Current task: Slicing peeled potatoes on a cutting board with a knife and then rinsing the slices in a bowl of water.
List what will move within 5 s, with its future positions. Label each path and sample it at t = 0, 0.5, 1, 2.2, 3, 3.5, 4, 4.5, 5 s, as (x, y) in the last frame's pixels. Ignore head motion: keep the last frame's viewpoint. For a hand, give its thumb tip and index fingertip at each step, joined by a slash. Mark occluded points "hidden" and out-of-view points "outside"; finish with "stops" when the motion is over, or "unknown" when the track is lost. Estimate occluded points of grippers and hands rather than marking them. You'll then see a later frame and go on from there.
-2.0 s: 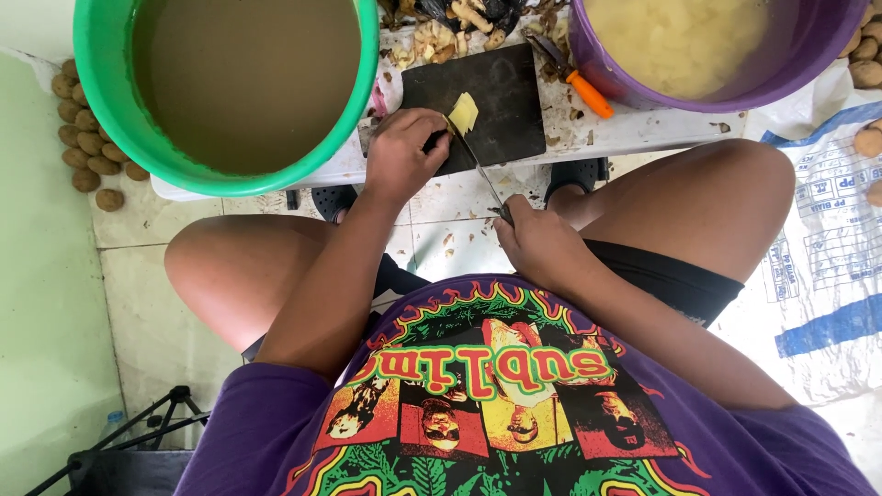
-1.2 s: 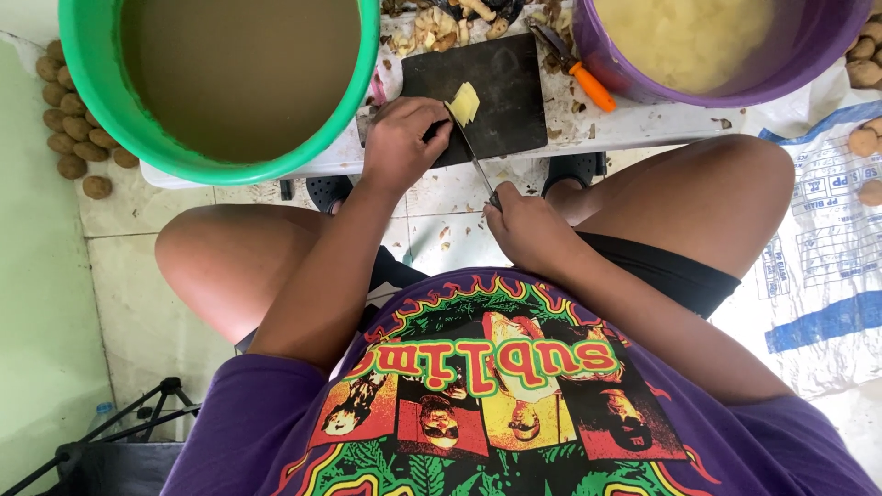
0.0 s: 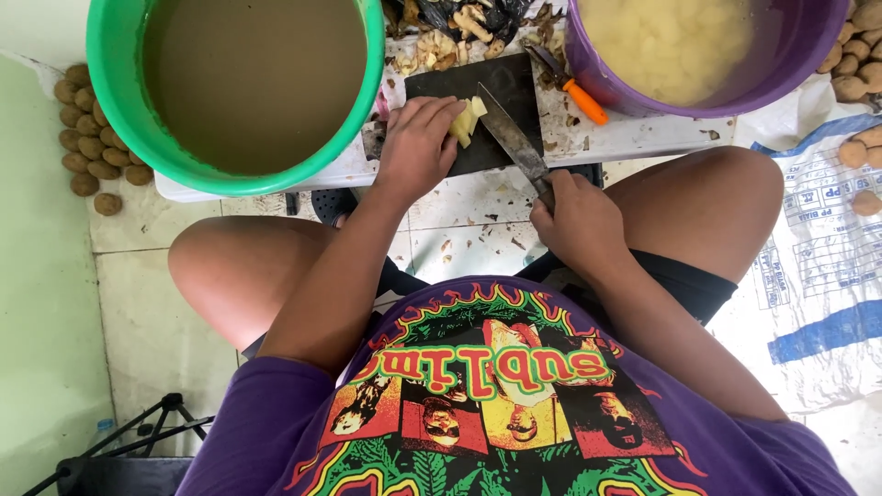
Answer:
wooden-handled kitchen knife: (526, 158) (518, 158) (515, 166) (491, 183) (523, 150) (592, 102) (495, 156) stops
small stack of peeled potato slices: (466, 120) (461, 129) (460, 122) (469, 124) (499, 72) hidden hidden hidden hidden
batch of wet potato slices: (664, 43) (664, 43) (664, 43) (664, 43) (664, 43) (664, 43) (664, 43) (664, 43) (706, 15)
left hand: (452, 136)/(464, 106) (457, 111)/(460, 111) (448, 135)/(450, 110) (458, 136)/(456, 115) (422, 104)/(424, 83) (441, 111)/(445, 99) (435, 111)/(428, 83) (565, 94)/(578, 74) (622, 86)/(602, 70)
right hand: (539, 203)/(551, 183) (538, 206)/(549, 187) (515, 197)/(528, 189) (502, 201)/(502, 198) (517, 188)/(527, 169) (589, 136)/(571, 122) (516, 194)/(519, 160) (682, 59)/(692, 86) (686, 21)/outside

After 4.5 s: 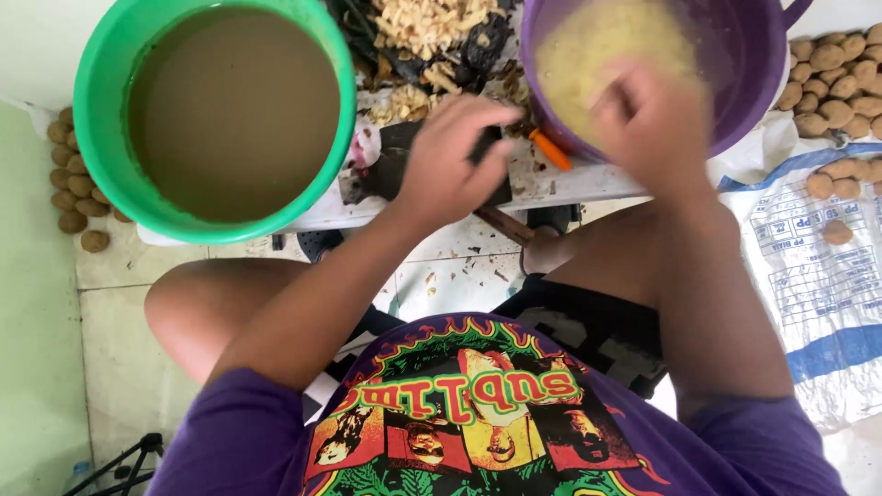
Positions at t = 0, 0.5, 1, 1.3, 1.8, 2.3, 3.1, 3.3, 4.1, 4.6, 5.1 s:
batch of wet potato slices: (599, 55) (630, 61) (625, 61) (635, 34) (669, 5) (650, 13) (646, 19) (642, 25) (614, 67) (635, 13) (631, 14)
left hand: (506, 137)/(519, 117) (569, 121)/(550, 106) (594, 100)/(611, 22) (625, 22)/(637, 16) (641, 27)/(626, 11) (628, 27)/(650, 8) (603, 40)/(605, 23) (595, 16)/(609, 23) (575, 101)/(566, 84) (623, 47)/(622, 33) (599, 28)/(621, 17)
right hand: (618, 97)/(628, 122) (621, 61)/(649, 39) (624, 77)/(607, 68) (628, 27)/(649, 47) outside/(681, 27) (649, 18)/(651, 39) (649, 23)/(660, 5) (662, 0)/(667, 23) (630, 101)/(595, 45) (633, 40)/(631, 38) (639, 32)/(651, 45)

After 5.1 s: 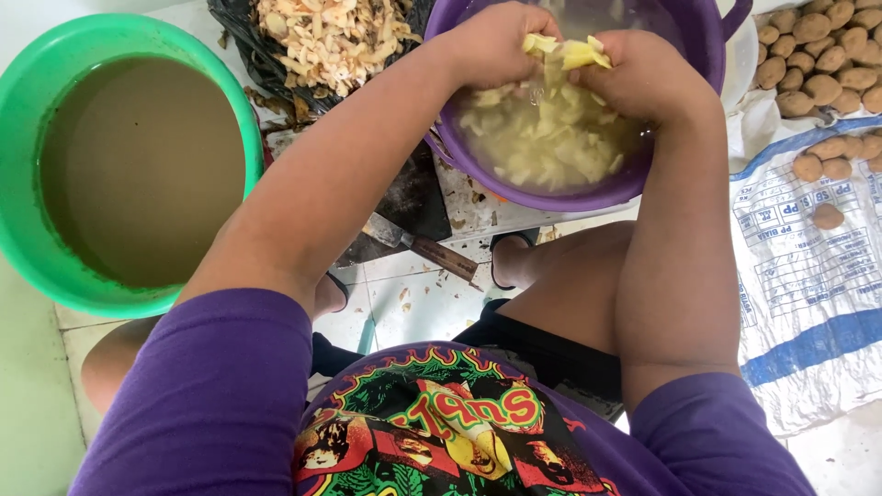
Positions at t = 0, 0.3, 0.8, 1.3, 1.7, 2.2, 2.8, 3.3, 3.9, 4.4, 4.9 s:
batch of wet potato slices: (565, 58) (564, 62) (568, 59) (566, 59) (563, 59) (566, 62) (577, 42) (565, 50) (558, 55) (558, 54) (553, 119)
left hand: (536, 69)/(557, 58) (551, 54)/(540, 60) (576, 52)/(524, 53) (540, 48)/(549, 34) (532, 58)/(559, 31) (548, 53)/(543, 60) (573, 60)/(570, 27) (566, 67)/(576, 24) (566, 77)/(568, 34) (573, 76)/(564, 37) (564, 69)/(562, 40)
right hand: (577, 75)/(591, 88) (595, 72)/(602, 84) (567, 69)/(605, 82) (587, 56)/(597, 80) (609, 80)/(574, 64) (582, 62)/(578, 71) (579, 51)/(578, 66) (587, 54)/(569, 63) (588, 74)/(560, 66) (636, 33)/(613, 21) (632, 36)/(610, 25)

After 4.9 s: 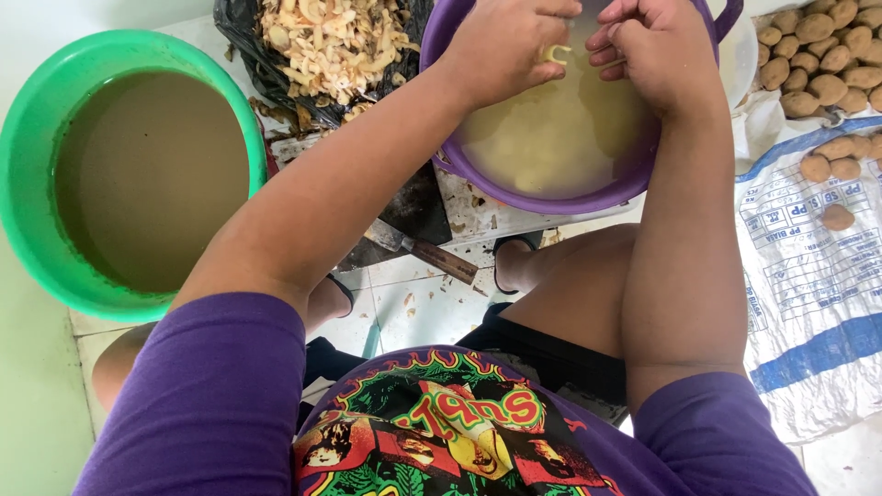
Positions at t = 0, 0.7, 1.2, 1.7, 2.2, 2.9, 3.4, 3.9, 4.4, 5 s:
batch of wet potato slices: (551, 124) (551, 124) (544, 113) (546, 112) (561, 72) (560, 65) (570, 59) (571, 55) (571, 55) (563, 53)
left hand: (562, 72)/(558, 44) (528, 94)/(545, 44) (513, 153)/(529, 105) (519, 156)/(556, 95) (541, 90)/(553, 64) (515, 64)/(544, 45) (554, 67)/(528, 78) (554, 64)/(533, 78) (548, 68)/(535, 73) (523, 60)/(549, 51)
right hand: (626, 38)/(604, 27) (594, 83)/(584, 70) (558, 153)/(560, 93) (557, 151)/(534, 96) (578, 86)/(566, 81) (597, 58)/(592, 81) (587, 69)/(578, 62) (585, 75)/(573, 65) (585, 71)/(581, 62) (582, 67)/(578, 70)

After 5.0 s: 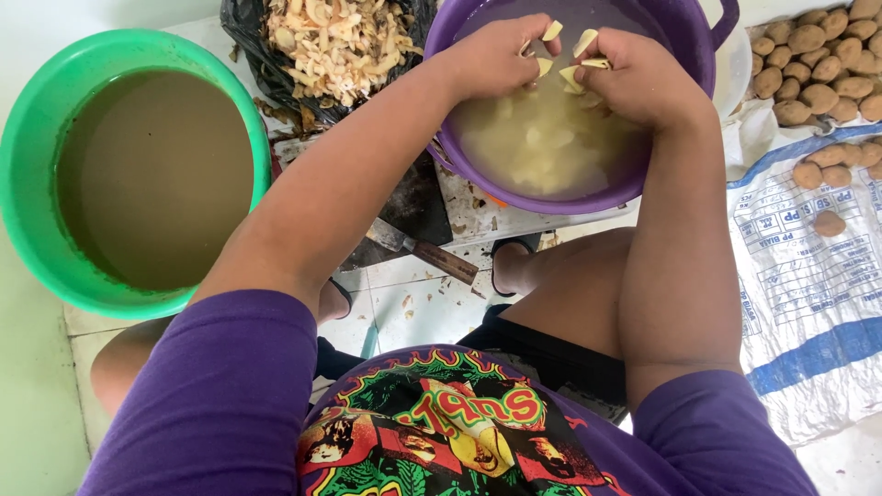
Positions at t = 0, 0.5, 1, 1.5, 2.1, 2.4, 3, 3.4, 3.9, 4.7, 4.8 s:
batch of wet potato slices: (565, 59) (561, 65) (552, 106) (546, 113) (543, 130) (546, 114) (550, 103) (549, 112) (550, 111) (545, 125) (548, 110)
left hand: (526, 65)/(551, 57) (537, 78)/(531, 80) (533, 105)/(518, 76) (511, 140)/(531, 97) (517, 158)/(538, 123) (514, 145)/(541, 112) (519, 102)/(532, 90) (516, 120)/(529, 81) (512, 148)/(558, 79) (516, 150)/(542, 126) (518, 146)/(545, 63)
right hand: (584, 73)/(579, 76) (569, 83)/(568, 79) (595, 95)/(586, 82) (566, 150)/(544, 104) (548, 167)/(551, 131) (567, 147)/(554, 120) (580, 110)/(578, 104) (574, 136)/(566, 125) (563, 139)/(559, 86) (557, 156)/(544, 105) (561, 147)/(557, 107)

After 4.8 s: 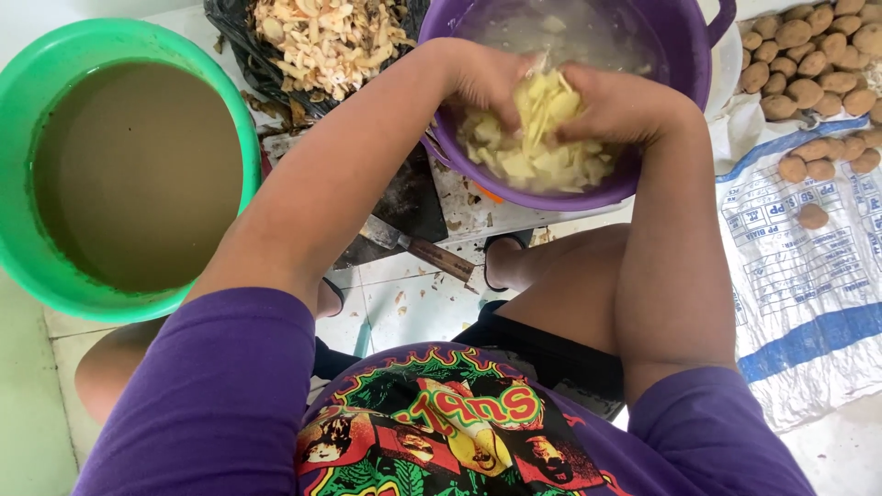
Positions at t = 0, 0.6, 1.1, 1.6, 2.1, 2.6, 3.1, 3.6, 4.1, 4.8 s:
batch of wet potato slices: (544, 103) (548, 87) (539, 120) (554, 72) (545, 104) (539, 113) (553, 80) (553, 91) (545, 102) (542, 117)
left hand: (514, 140)/(541, 55) (525, 112)/(525, 96) (508, 151)/(530, 88) (532, 98)/(552, 57) (502, 93)/(533, 74) (508, 147)/(501, 124) (531, 115)/(547, 88) (535, 87)/(542, 4) (517, 117)/(511, 74) (490, 163)/(472, 158)
right hand: (557, 140)/(553, 100) (563, 131)/(545, 100) (549, 168)/(531, 77) (575, 107)/(575, 83) (567, 108)/(565, 89) (539, 158)/(537, 98) (567, 110)/(558, 93) (577, 96)/(585, 41) (573, 101)/(561, 86) (547, 141)/(569, 149)

